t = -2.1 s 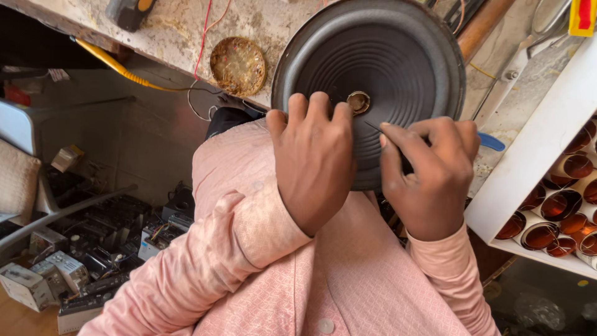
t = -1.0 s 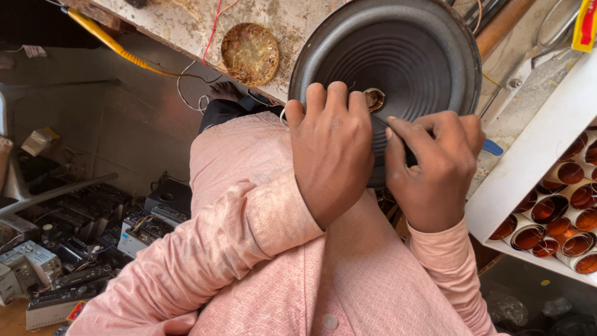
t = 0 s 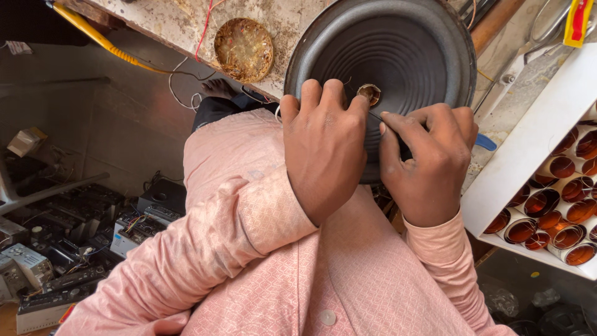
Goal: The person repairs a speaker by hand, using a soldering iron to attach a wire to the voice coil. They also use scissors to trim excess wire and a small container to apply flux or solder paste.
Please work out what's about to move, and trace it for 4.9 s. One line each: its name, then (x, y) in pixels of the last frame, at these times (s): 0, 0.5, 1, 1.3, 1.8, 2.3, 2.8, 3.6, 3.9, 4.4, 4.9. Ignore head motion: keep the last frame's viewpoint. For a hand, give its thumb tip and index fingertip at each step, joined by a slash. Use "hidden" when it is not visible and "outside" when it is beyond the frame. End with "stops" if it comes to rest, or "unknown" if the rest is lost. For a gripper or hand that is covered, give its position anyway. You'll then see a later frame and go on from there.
thin black tweezers: (385, 123) (382, 120) (382, 123) (379, 125) (373, 124) (371, 121) (501, 108) hidden hidden hidden hidden
left hand: (349, 125)/(362, 92) (339, 128)/(348, 113) (351, 133)/(354, 120) (343, 134)/(345, 124) (326, 130)/(338, 106) (327, 116)/(331, 103) (312, 99)/(288, 49) (278, 99)/(276, 88) (291, 148)/(293, 136) (296, 169)/(300, 164) (287, 177)/(287, 173)
right hand: (386, 127)/(386, 120) (385, 124)/(385, 116) (382, 125)/(383, 117) (380, 129)/(381, 121) (378, 127)/(378, 120) (375, 126)/(375, 121) (490, 113)/(496, 98) (468, 96)/(476, 86) (429, 110)/(431, 106) (355, 119)/(339, 97) (349, 115)/(332, 105)

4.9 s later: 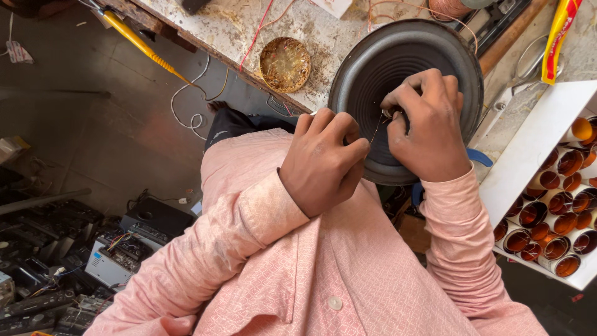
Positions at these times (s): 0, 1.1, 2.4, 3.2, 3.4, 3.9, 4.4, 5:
yellow soldering iron: (125, 31) (125, 31) (118, 51) (542, 170) (523, 160) (511, 154) (516, 153) (520, 152)
left hand: (355, 161)/(359, 156) (349, 162)/(355, 156) (64, 11)/(79, 18) (379, 159)/(367, 144) (371, 150)/(363, 140) (365, 142)/(357, 139) (363, 141)/(357, 137) (359, 138)/(354, 135)
right hand: (400, 117)/(388, 107) (384, 118)/(387, 108) (442, 131)/(446, 124) (576, 215)/(544, 177) (576, 186)/(537, 156) (526, 135)/(490, 136) (511, 126)/(477, 138) (493, 137)/(458, 157)

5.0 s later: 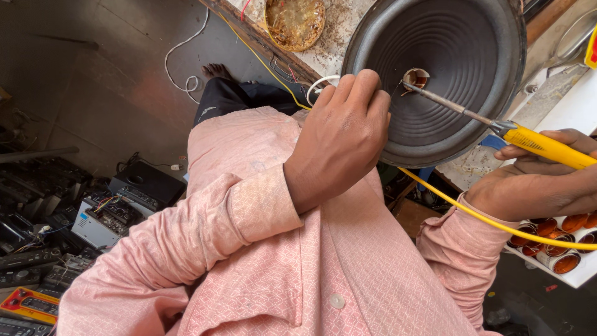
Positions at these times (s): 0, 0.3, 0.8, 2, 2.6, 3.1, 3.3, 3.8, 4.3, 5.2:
right hand: (520, 127)/(477, 146) (528, 127)/(491, 148) (525, 126)/(480, 146) (517, 120)/(483, 152) outside/(539, 136) outside/(531, 128) outside/(536, 129) outside/(555, 138) outside/(555, 137) outside/(543, 158)

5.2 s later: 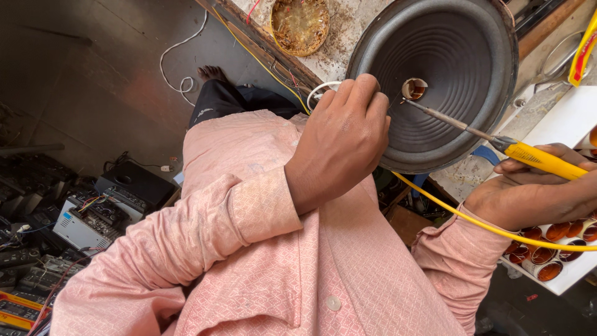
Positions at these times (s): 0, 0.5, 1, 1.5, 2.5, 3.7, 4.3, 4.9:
yellow soldering iron: (543, 161) (537, 157) (537, 157) (583, 157) (376, 19) outside outside outside
left hand: (386, 119)/(380, 110) (385, 117)/(379, 110) (385, 115)/(379, 109) (393, 136)/(381, 120) (353, 159)/(362, 138) (168, 34)/(156, 21) (210, 29)/(178, 10) (376, 137)/(363, 116)
right hand: outside/(534, 168) outside/(531, 154) outside/(541, 160) outside/(573, 156) (393, 11)/(409, 6) outside (299, 126)/(301, 118) (473, 140)/(475, 138)

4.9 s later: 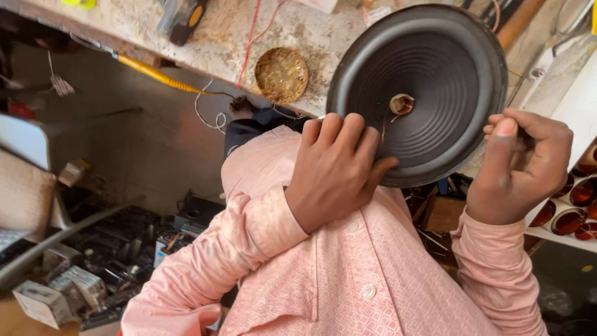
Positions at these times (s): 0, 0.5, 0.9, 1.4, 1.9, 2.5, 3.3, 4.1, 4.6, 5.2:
round black speaker: (417, 96) (417, 96) (417, 96) (417, 96) (417, 96) (417, 96) (411, 107) (371, 124) (368, 131) (376, 128)
left hand: (389, 159)/(370, 141) (373, 106)/(375, 89) (364, 99)/(342, 69) (330, 130)/(325, 117) (297, 102)/(299, 96) (256, 117)/(253, 110) (332, 46)/(326, 69) (289, 39)/(286, 56) (288, 51)/(289, 75) (304, 50)/(300, 75)
right hand: (509, 128)/(512, 123) (530, 133)/(532, 131) (548, 135)/(548, 130) outside (551, 100)/(555, 94) (563, 68)/(562, 66) (506, 130)/(502, 129) (495, 110)/(491, 103) (421, 119)/(413, 103) (424, 117)/(423, 112)

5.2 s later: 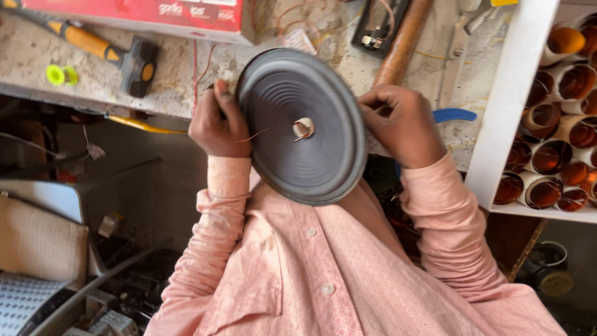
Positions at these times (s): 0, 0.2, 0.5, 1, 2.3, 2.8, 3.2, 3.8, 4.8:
round black speaker: (300, 127) (314, 122) (324, 119) (321, 125) (346, 99) (359, 80) (368, 68) (353, 81) (346, 90)
left hand: (218, 73)/(227, 95) (228, 72)/(234, 92) (238, 70)/(238, 94) (239, 71)/(242, 94) (260, 63)/(263, 83) (253, 115)/(258, 126) (203, 210)/(217, 216) (180, 199)/(197, 208) (243, 171)/(248, 177)
right hand: (356, 110)/(357, 105) (365, 104)/(366, 103) (370, 106)/(371, 96) (379, 91)/(386, 83) (406, 80)/(407, 44) (403, 76)/(414, 69) (430, 71)/(438, 71) (405, 94)/(415, 102) (421, 116)/(430, 111)

